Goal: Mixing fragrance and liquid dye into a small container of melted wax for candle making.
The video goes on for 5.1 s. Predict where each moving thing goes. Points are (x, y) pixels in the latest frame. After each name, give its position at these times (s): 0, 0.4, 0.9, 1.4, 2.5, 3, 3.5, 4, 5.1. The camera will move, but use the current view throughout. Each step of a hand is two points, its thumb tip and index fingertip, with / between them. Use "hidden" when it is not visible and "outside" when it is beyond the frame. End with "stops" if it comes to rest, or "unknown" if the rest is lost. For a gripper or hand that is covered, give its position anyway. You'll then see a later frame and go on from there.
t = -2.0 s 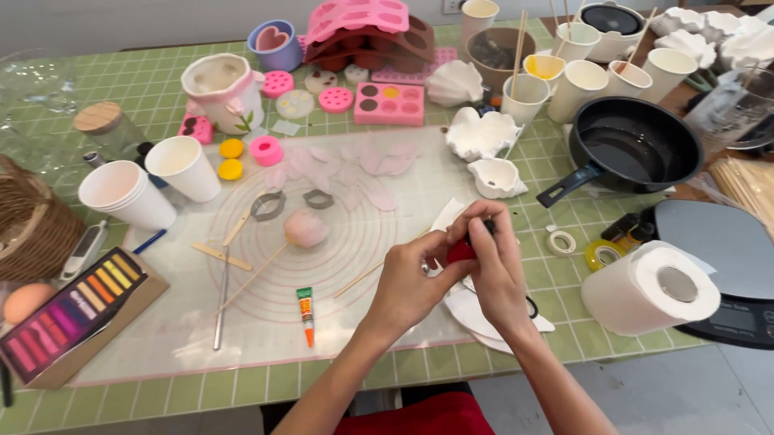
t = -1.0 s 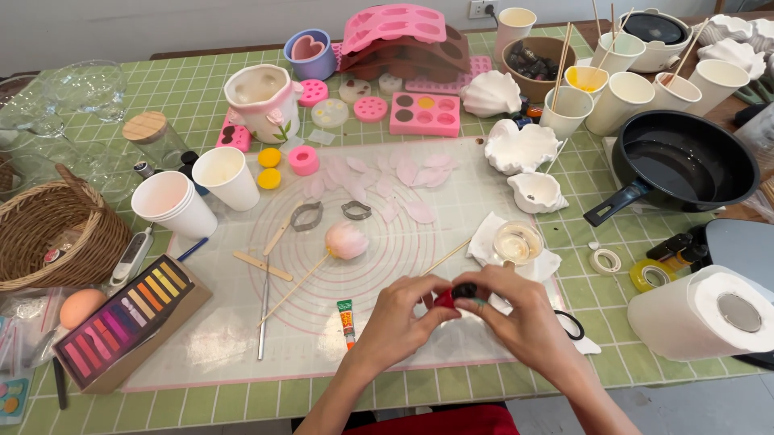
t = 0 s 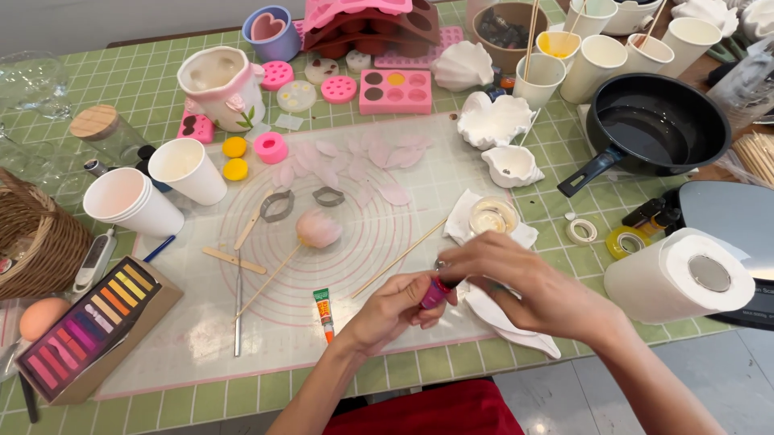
small magenta dye bottle: (434, 294) (439, 269) (456, 239) (464, 238) (455, 246) (453, 247) (442, 231) (460, 176) (477, 190)
black bottle cap: (450, 278) (462, 256) (478, 221) (490, 221) (480, 221) (479, 224) (550, 172) (545, 211) (540, 215)
left hand: (426, 276)/(454, 300) (435, 256)/(456, 273) (448, 223)/(472, 246) (455, 219)/(482, 245) (447, 219)/(470, 256) (446, 220)/(468, 260) (434, 215)/(461, 242) (463, 182)/(468, 168) (494, 191)/(478, 199)
right hand: (469, 291)/(451, 269) (468, 271)/(454, 241) (489, 236)/(474, 220) (494, 231)/(485, 213) (475, 238)/(470, 215) (481, 244)/(472, 212) (543, 198)/(537, 171) (546, 216)/(543, 204) (544, 218)/(539, 211)

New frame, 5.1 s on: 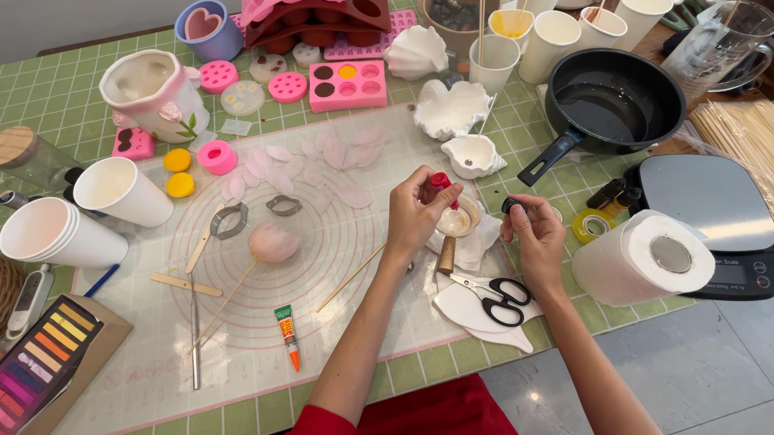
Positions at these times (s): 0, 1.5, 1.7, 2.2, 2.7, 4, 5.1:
small magenta dye bottle: (443, 186) (441, 185) (441, 185) (441, 186) (440, 185) (440, 186) (480, 235)
black bottle cap: (510, 205) (511, 206) (511, 206) (511, 205) (511, 205) (511, 205) (541, 215)
left hand: (460, 185)/(445, 194) (457, 182)/(440, 194) (457, 182)/(441, 195) (458, 183)/(440, 196) (457, 183)/(441, 195) (457, 184)/(439, 196) (487, 252)/(486, 222)
right hand: (514, 209)/(509, 201) (515, 209)/(509, 202) (515, 210)/(509, 202) (514, 208)/(510, 202) (515, 208)/(510, 201) (515, 209)/(510, 203) (548, 223)/(538, 207)

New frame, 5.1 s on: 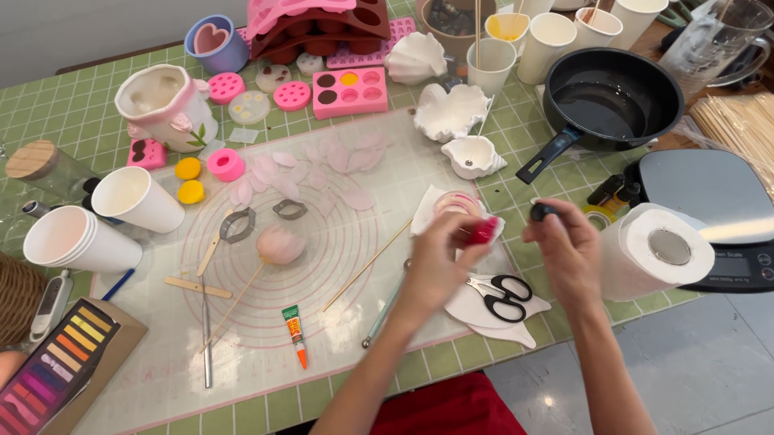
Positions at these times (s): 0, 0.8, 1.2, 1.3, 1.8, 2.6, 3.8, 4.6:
small magenta dye bottle: (480, 232) (516, 257) (519, 254) (518, 252) (523, 241) stops
black bottle cap: (541, 211) (527, 246) (531, 240) (531, 237) (535, 228) stops
plain wooden stirring skewer: (368, 265) (368, 265) (368, 265) (384, 253) (366, 254) (449, 191) (438, 195) (443, 196)
left hand: (488, 248)/(486, 219) (494, 274)/(505, 254) (375, 266)/(370, 261) (373, 266)/(369, 263) (357, 247)/(360, 233) (443, 185)/(443, 197) (440, 190)/(442, 202) (457, 192)/(457, 198)
right hand: (547, 219)/(538, 204) (524, 253)/(522, 236) (522, 250)/(520, 236) (523, 243)/(523, 231) (524, 234)/(526, 222) stops

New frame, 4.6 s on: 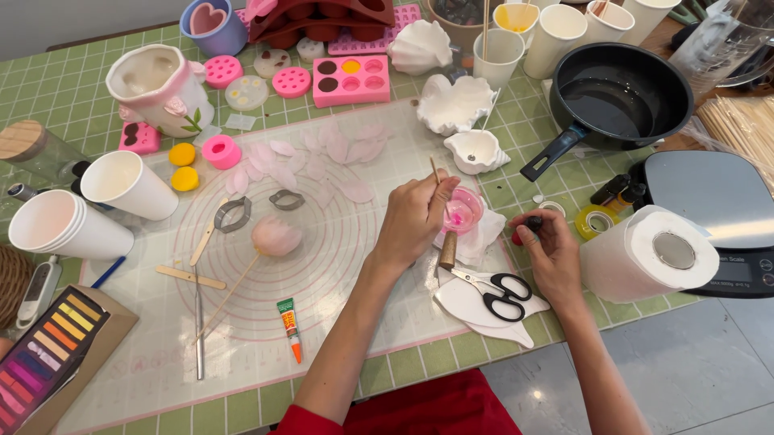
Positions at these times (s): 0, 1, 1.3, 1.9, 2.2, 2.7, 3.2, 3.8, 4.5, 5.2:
small magenta dye bottle: (519, 237) (518, 240) (533, 240) stops
black bottle cap: (533, 224) (531, 227) (546, 224) (546, 221) (549, 219) (550, 221) (547, 221) stops
plain wooden stirring skewer: (440, 187) (440, 187) (438, 187) (436, 192) (434, 192) (415, 187) (431, 192) (446, 183) (437, 185) (432, 185)
left hand: (456, 182)/(455, 188) (459, 185)/(455, 193) (458, 184)/(453, 192) (453, 188)/(449, 198) (450, 186)/(447, 196) (426, 178)/(432, 198) (441, 180)/(438, 198) (461, 179)/(457, 183) (457, 181)/(454, 189) (455, 180)/(453, 189)
right hand: (522, 229)/(525, 218) (524, 230)/(516, 222) (535, 229)/(530, 223) (547, 222)/(544, 215) (547, 222)/(545, 217) (548, 221)/(544, 215) (549, 220)/(537, 220) stops

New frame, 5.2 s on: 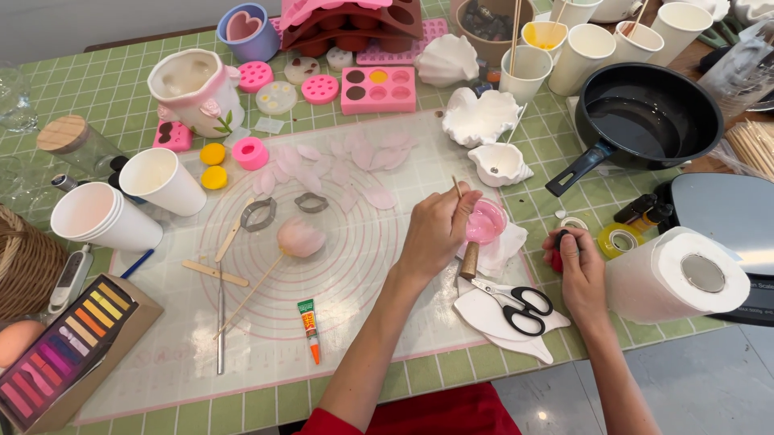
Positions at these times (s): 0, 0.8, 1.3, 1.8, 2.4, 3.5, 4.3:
plain wooden stirring skewer: (462, 199) (469, 202) (471, 200) (480, 176) (473, 172) (478, 168) (485, 180)
left hand: (478, 195)/(474, 204) (483, 196)/(479, 206) (490, 192)/(485, 193) (496, 170)/(492, 173) (488, 161)/(486, 167) (497, 166)/(487, 168) (499, 186)/(498, 191)

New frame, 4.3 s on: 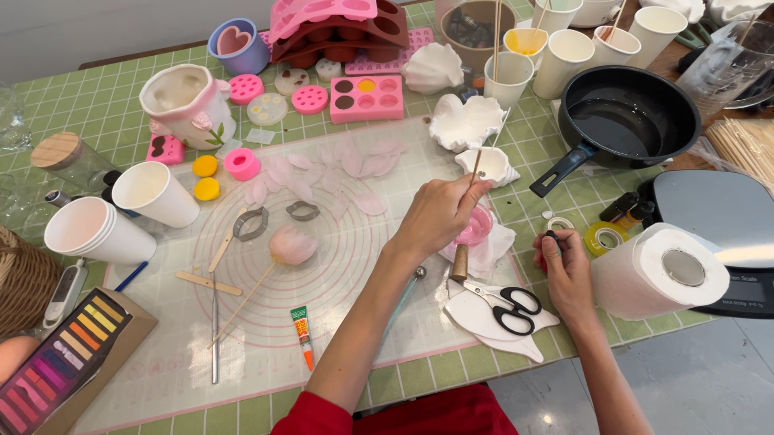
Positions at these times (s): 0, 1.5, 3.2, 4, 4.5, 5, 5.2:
small magenta dye bottle: (543, 259) (543, 237) stops
plain wooden stirring skewer: (473, 180) (419, 198) (396, 200) (403, 202) (489, 275) (479, 294) (478, 300)
left hand: (487, 185)/(486, 190) (423, 186)/(433, 204) (378, 183)/(402, 201) (396, 187)/(414, 205) (480, 287)/(484, 281) (278, 279)/(266, 266) (270, 282)/(266, 278)
right hand: (547, 239)/(544, 241) (531, 236)/(551, 208) (509, 250)/(510, 247) (508, 252)/(510, 249) (508, 253)/(484, 264) (483, 264)/(467, 282) (483, 270)/(469, 291)

